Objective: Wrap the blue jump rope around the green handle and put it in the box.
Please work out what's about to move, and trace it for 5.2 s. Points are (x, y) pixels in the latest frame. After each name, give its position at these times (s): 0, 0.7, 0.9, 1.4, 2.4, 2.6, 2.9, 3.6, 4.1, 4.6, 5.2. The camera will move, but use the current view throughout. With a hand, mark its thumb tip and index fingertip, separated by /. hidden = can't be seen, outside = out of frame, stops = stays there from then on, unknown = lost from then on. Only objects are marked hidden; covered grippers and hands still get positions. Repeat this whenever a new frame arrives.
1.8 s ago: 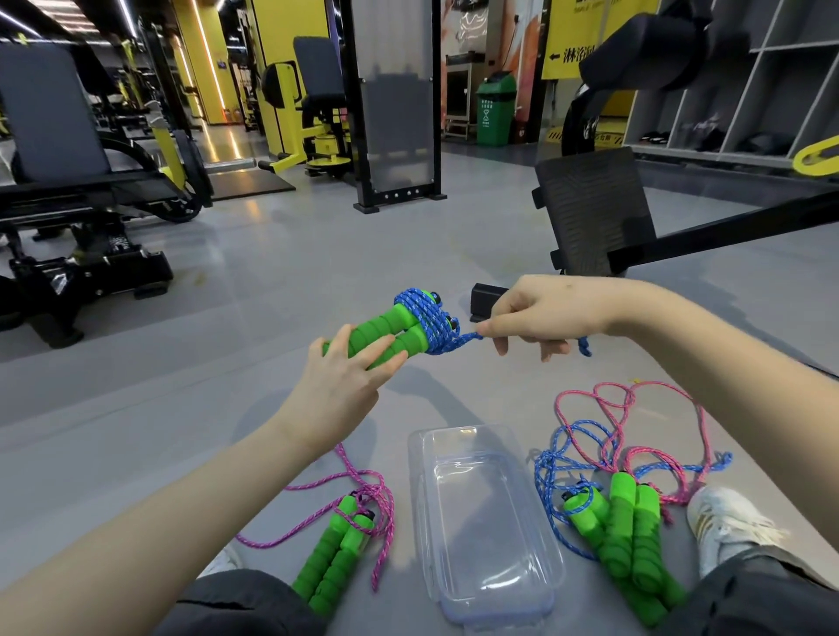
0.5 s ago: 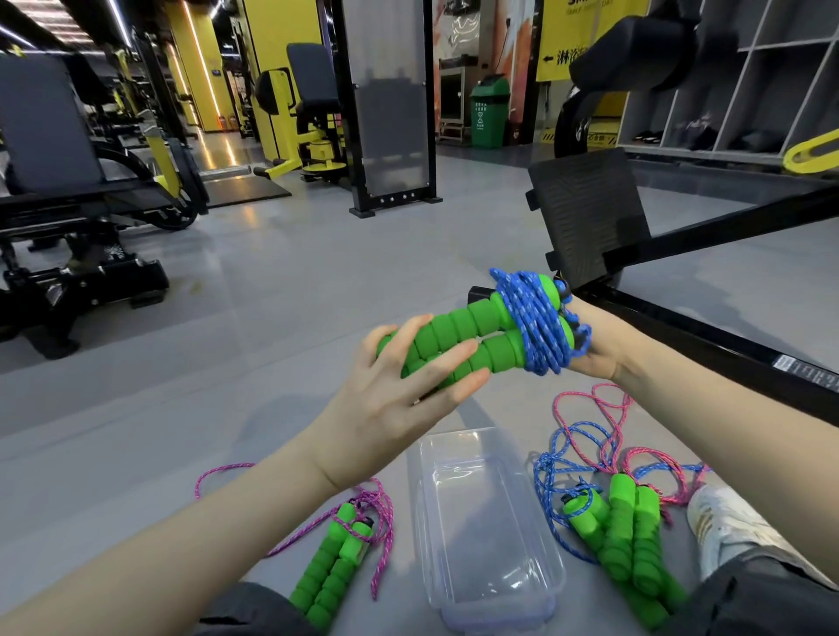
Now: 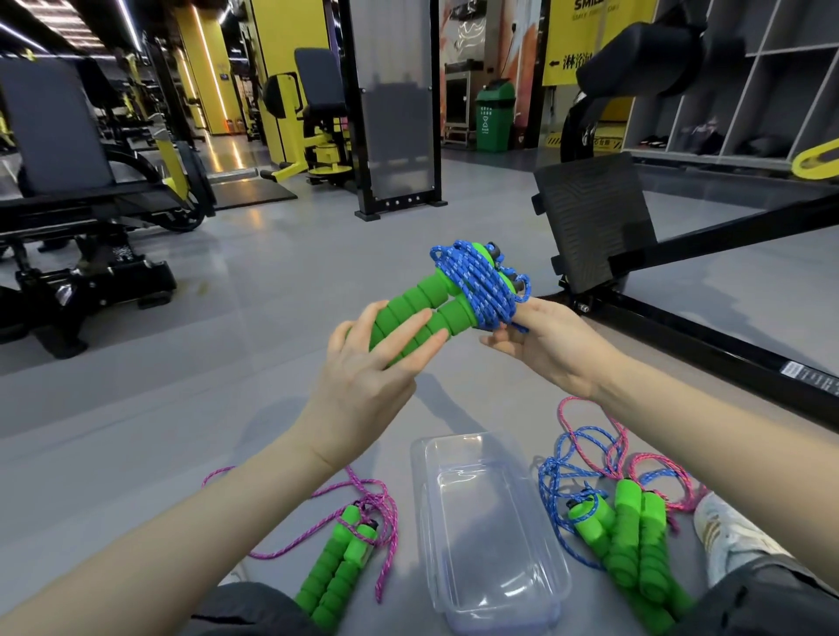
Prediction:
blue jump rope with green handles: (443, 300) (435, 283) (433, 281) (441, 285) (434, 297) (438, 294) (435, 294) (431, 290) (433, 290) (457, 381) (456, 501)
left hand: (396, 350)/(437, 323) (392, 344)/(428, 310) (395, 345)/(430, 307) (405, 350)/(438, 314) (399, 344)/(433, 322) (404, 345)/(437, 321) (404, 342)/(434, 321) (394, 345)/(426, 316) (399, 352)/(431, 316) (446, 445)/(466, 405) (506, 590)/(496, 541)
right hand: (495, 308)/(487, 315) (488, 301)/(499, 289) (493, 294)/(492, 274) (509, 262)/(514, 257) (501, 286)/(498, 286) (509, 285)/(510, 282) (511, 280)/(523, 260) (494, 284)/(489, 283) (496, 325)/(486, 288) (523, 375)/(490, 356) (471, 496)/(451, 472)

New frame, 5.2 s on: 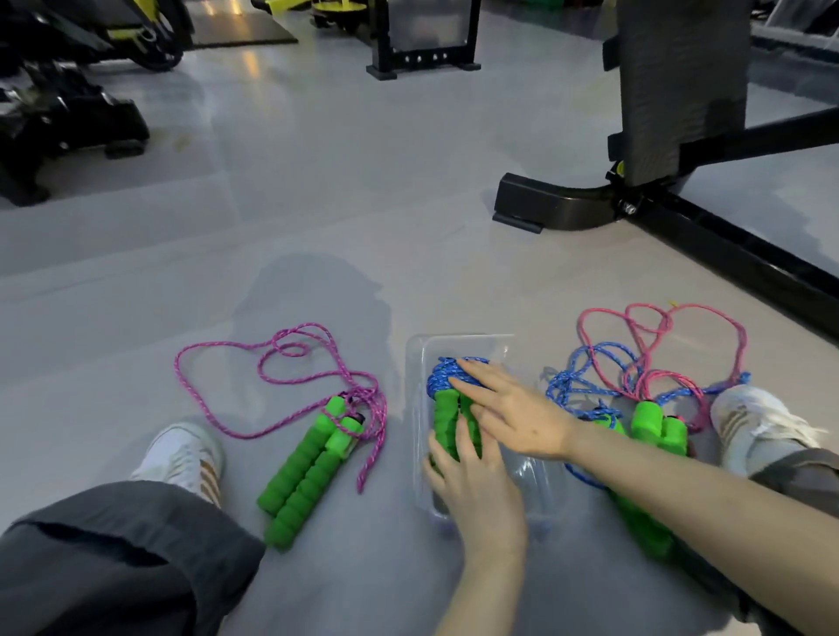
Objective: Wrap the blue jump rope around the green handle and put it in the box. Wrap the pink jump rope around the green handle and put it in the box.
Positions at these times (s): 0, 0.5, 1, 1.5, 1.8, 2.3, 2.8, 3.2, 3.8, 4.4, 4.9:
blue jump rope with green handles: (455, 407) (454, 416) (446, 420) (440, 419) (447, 423) stops
pink jump rope with green handles: (319, 455) (319, 455) (319, 455) (319, 455) (271, 466) (271, 444) (277, 443) (263, 448) (254, 449) (251, 447) (259, 443)
left hand: (498, 501)/(494, 451) (493, 468)/(487, 467) (492, 449)/(449, 412) (449, 462)/(449, 445) (345, 522)/(338, 463) (313, 521)/(328, 467) (311, 529)/(322, 462) (306, 521)/(306, 459) (322, 531)/(293, 483) (282, 477)/(305, 435) (290, 480)/(320, 434)
right hand: (474, 405)/(452, 375) (457, 407)/(443, 379) (444, 435)/(432, 389) (431, 409)/(421, 373) (347, 429)/(328, 388) (338, 399)/(347, 401) (382, 358)/(369, 343) (346, 451)/(301, 434) (360, 436)/(342, 434) (357, 455)/(316, 429) (350, 452)/(316, 407)

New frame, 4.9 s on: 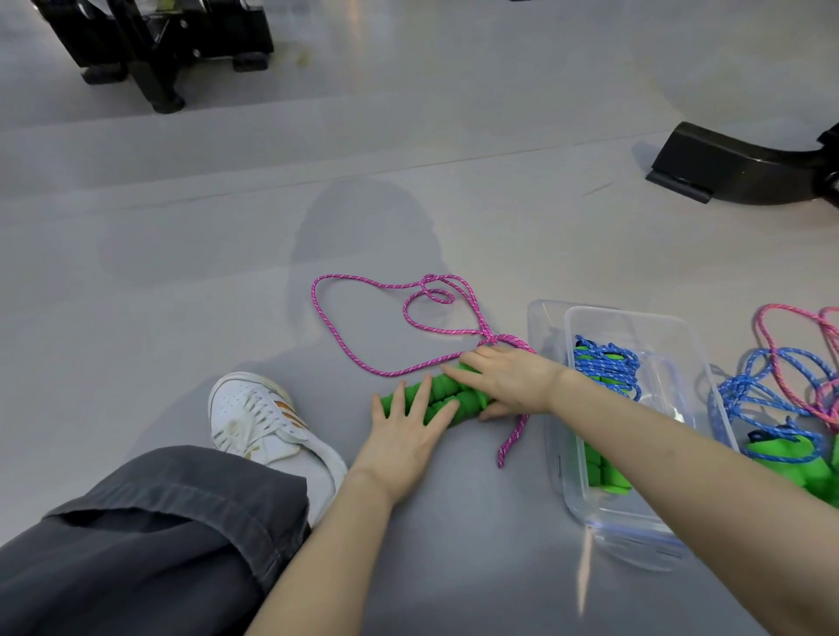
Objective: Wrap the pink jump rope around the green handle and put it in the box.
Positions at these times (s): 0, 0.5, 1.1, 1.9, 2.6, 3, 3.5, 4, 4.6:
pink jump rope with green handles: (439, 396) (446, 395) (450, 375) outside outside outside outside outside (603, 37)
left hand: (420, 430)/(451, 390) (419, 422)/(454, 391) (411, 406)/(462, 373) outside outside outside outside outside (514, 37)/(590, 32)
right hand: (479, 414)/(446, 361) (484, 406)/(443, 362) (489, 388)/(452, 334) (709, 91)/outside outside/(829, 49) unknown

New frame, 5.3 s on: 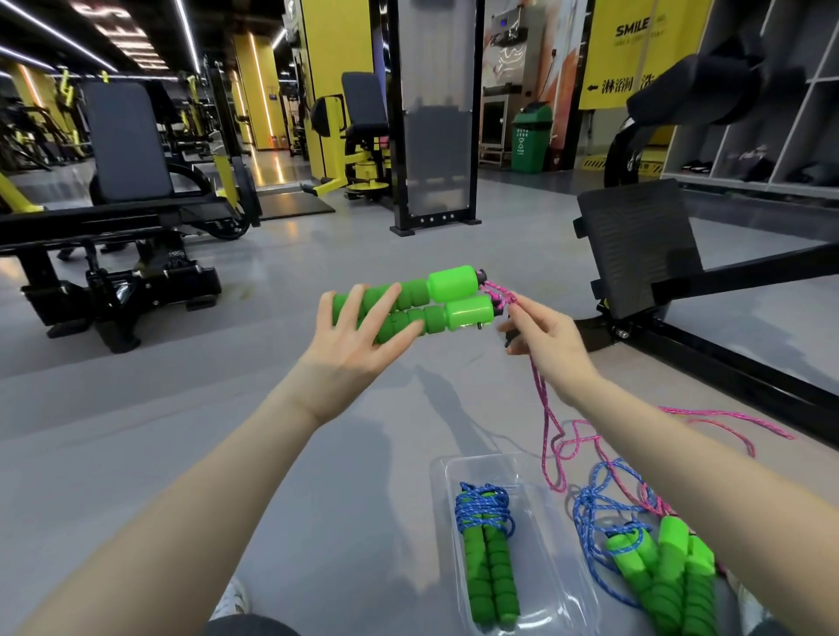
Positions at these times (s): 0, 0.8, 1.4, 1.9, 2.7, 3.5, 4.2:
pink jump rope with green handles: (414, 306) (420, 314) (432, 344) (518, 358) (447, 340) (514, 348) (415, 326)
left hand: (360, 322)/(403, 308) (373, 324)/(412, 311) (372, 352)/(421, 342) (467, 353)/(506, 355) (390, 349)/(437, 341) (465, 351)/(503, 350) (366, 339)/(404, 330)
right hand: (513, 308)/(502, 291) (464, 346)/(453, 356) (491, 363)/(480, 353) (525, 289)/(520, 301) (516, 366)/(520, 382) (532, 333)/(514, 342) (484, 347)/(486, 373)

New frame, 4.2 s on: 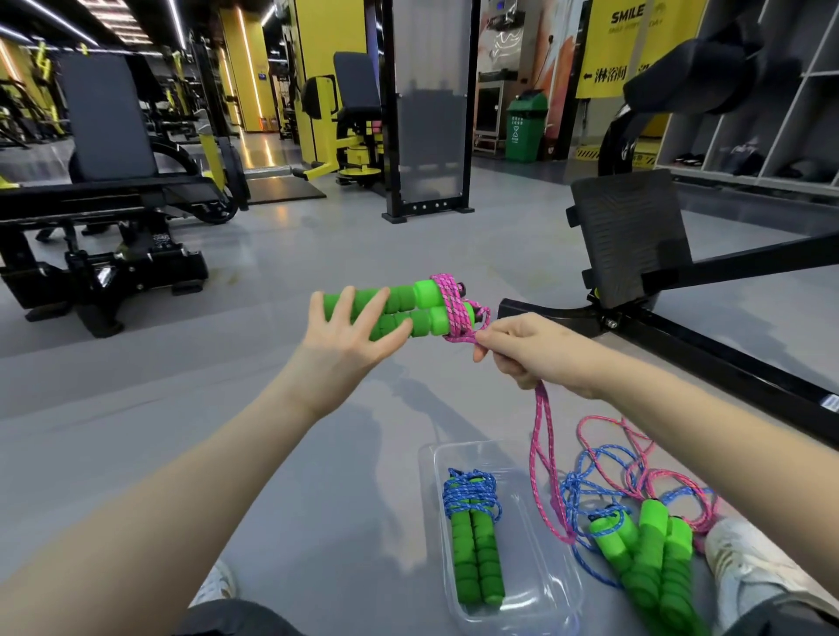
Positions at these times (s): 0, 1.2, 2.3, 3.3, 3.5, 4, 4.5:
pink jump rope with green handles: (405, 311) (476, 314) (402, 288) (475, 362) (522, 374) (476, 289) (395, 294)
left hand: (355, 323)/(394, 315) (424, 316)/(460, 315) (327, 335)/(388, 293) (409, 357)/(458, 358) (452, 359)/(504, 368) (412, 314)/(457, 286) (323, 341)/(378, 298)
right hand: (475, 332)/(476, 358) (515, 321)/(529, 329) (475, 336)/(485, 365) (506, 295)/(551, 316) (537, 301)/(590, 315) (522, 315)/(530, 331) (479, 344)/(473, 368)

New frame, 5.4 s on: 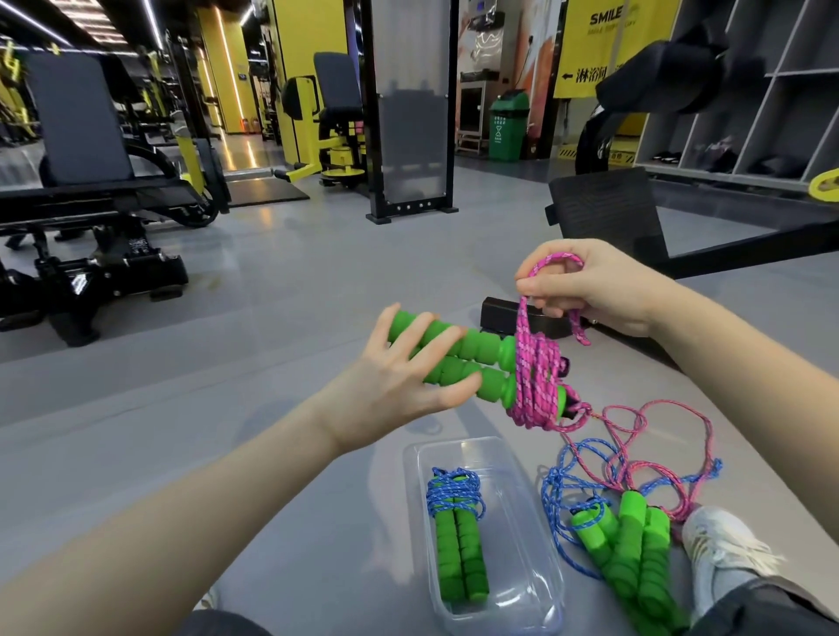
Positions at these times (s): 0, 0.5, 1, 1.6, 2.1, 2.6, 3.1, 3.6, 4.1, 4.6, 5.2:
pink jump rope with green handles: (485, 366) (477, 322) (430, 292) (425, 305) (432, 316) (443, 336) (442, 364) (449, 354) (439, 334) (468, 454) (489, 475)
left hand: (427, 357)/(470, 360) (398, 327)/(452, 314) (391, 335)/(416, 294) (390, 348)/(411, 306) (387, 367)/(419, 322) (379, 359)/(433, 336) (372, 376)/(435, 358) (394, 380)/(442, 351) (386, 384)/(428, 337) (473, 556)/(481, 474) (436, 473)/(481, 471)
right hand: (517, 292)/(518, 289) (528, 281)/(510, 308) (519, 286)/(513, 297) (478, 339)/(484, 345) (471, 329)/(457, 304) (477, 346)/(475, 329) (478, 380)/(487, 387) (499, 350)/(495, 356) (480, 382)/(483, 324) (502, 493)/(496, 421) (558, 541)/(511, 505)

